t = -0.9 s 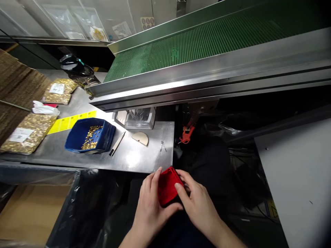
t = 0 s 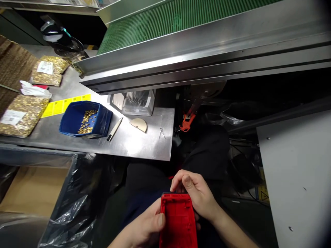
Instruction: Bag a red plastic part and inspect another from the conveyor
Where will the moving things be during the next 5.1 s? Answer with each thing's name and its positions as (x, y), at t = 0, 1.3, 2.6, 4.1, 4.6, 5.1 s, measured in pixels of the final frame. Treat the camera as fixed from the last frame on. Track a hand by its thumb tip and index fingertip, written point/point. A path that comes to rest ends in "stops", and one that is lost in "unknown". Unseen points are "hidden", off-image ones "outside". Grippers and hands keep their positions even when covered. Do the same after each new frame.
red and black plastic housing: (178, 222) (179, 226) (166, 220) (157, 214) (158, 215) (163, 212)
bunch of thin steel pins: (162, 132) (162, 132) (162, 132) (162, 193) (157, 196) (168, 154)
left hand: (165, 219)/(191, 204) (167, 213)/(187, 205) (154, 202)/(178, 202) (155, 225)/(176, 197) (161, 229)/(174, 206) (154, 218)/(174, 197)
right hand: (181, 174)/(172, 192) (186, 174)/(179, 190) (176, 180)/(161, 189) (168, 201)/(165, 195) (164, 200)/(161, 198) (170, 157)/(171, 155)

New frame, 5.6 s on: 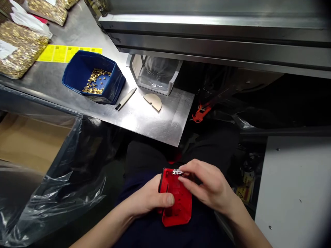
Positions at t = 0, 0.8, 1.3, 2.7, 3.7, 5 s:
red and black plastic housing: (176, 197) (179, 201) (178, 197) (160, 163) (178, 167) (172, 166)
bunch of thin steel pins: (178, 172) (178, 175) (183, 170) (167, 116) stops
left hand: (176, 199)/(189, 185) (184, 210)/(189, 198) (178, 202)/(187, 194) (159, 150)/(156, 134) (173, 167)/(178, 149) (167, 153)/(175, 150)
right hand: (184, 180)/(181, 174) (187, 182)/(180, 179) (187, 176)/(186, 170) (157, 190)/(157, 175) (179, 172)/(172, 158) (168, 167)/(164, 158)

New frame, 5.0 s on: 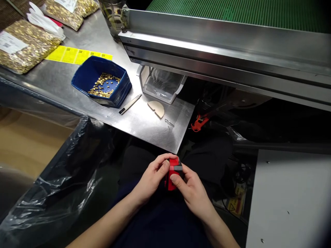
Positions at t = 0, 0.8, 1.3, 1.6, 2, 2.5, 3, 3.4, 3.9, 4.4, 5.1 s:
red and black plastic housing: (174, 173) (174, 171) (173, 173) (168, 174) (176, 178) (177, 172) (175, 178) (173, 182) (172, 170) (167, 168) (142, 124)
left hand: (170, 160)/(176, 157) (169, 164)/(175, 159) (168, 158)/(175, 159) (167, 157)/(172, 165) (169, 162)/(175, 154) (174, 172)/(176, 149) (164, 157)/(176, 151) (172, 164)/(180, 158) (166, 165)/(170, 151) (176, 185)/(167, 146) (148, 133)/(129, 113)
right hand: (171, 173)/(166, 165) (189, 162)/(173, 169) (168, 193)/(167, 174) (166, 191)/(166, 192) (177, 175)/(171, 171) (177, 185)/(172, 183) (175, 183)/(169, 178) (175, 166)/(168, 169) (178, 157)/(173, 163) (176, 159)/(170, 160) (163, 147)/(160, 148)

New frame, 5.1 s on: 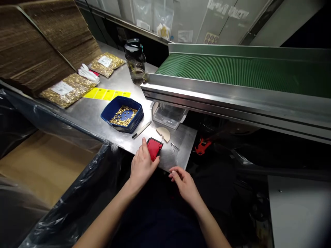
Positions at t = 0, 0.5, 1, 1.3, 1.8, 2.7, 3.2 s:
small brass inserts: hidden hidden hidden hidden hidden (188, 158) (194, 171)
right hand: (172, 171)/(169, 171) (177, 185)/(174, 188) (189, 187)/(184, 189) (190, 186)/(184, 188) (187, 176)/(181, 179) (200, 165)/(197, 165) (199, 173)/(197, 172)

